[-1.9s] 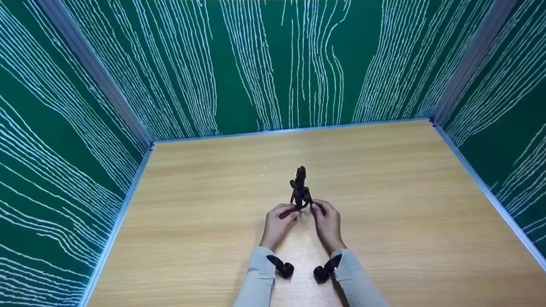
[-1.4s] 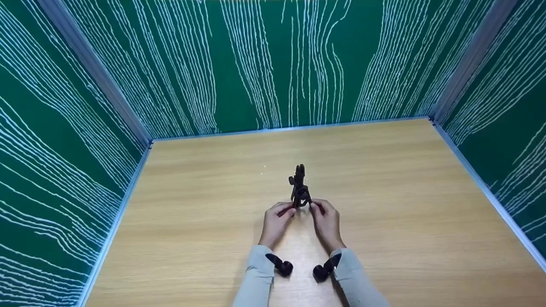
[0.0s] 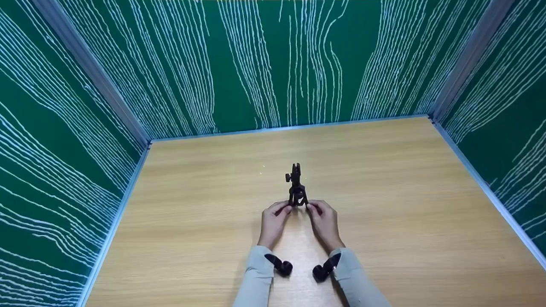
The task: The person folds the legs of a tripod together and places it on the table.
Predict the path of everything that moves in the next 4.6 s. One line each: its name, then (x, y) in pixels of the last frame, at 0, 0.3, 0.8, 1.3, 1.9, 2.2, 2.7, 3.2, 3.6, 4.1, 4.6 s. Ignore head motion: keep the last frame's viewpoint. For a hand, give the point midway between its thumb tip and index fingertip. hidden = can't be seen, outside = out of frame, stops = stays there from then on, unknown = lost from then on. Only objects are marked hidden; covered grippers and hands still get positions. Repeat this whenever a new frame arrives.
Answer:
right hand: (318, 202) (317, 202) (317, 202) (316, 203) (315, 205) (314, 206) (313, 207) stops

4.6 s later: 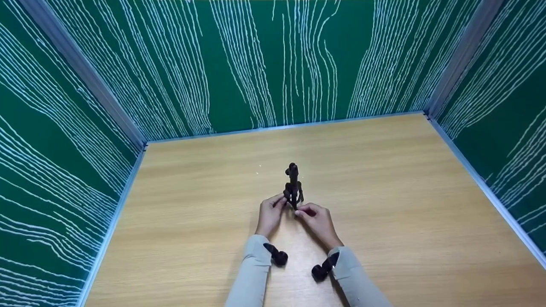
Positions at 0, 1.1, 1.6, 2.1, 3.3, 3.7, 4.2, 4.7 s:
left hand: (298, 194) (299, 201) (305, 205) (307, 205) (302, 202) stops
right hand: (306, 209) (316, 196) (315, 195) (314, 196) (316, 197) stops

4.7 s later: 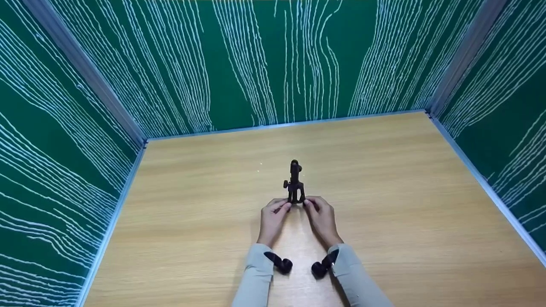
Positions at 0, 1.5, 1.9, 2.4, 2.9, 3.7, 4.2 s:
left hand: (301, 199) (301, 200) (300, 199) (295, 185) (298, 167) (310, 161) (311, 161)

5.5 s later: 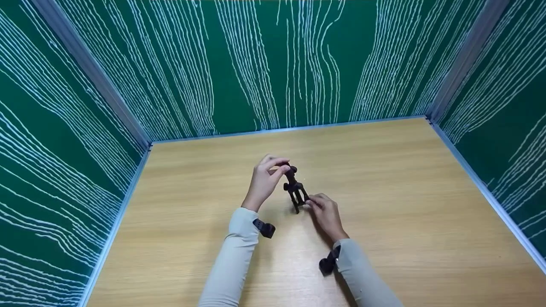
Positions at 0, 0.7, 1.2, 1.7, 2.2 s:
black mini tripod: (293, 186) (296, 187) (296, 192) (294, 197) (294, 198)
left hand: (301, 162) (288, 171) (283, 181) (279, 192) (278, 193)
right hand: (317, 198) (330, 192) stops

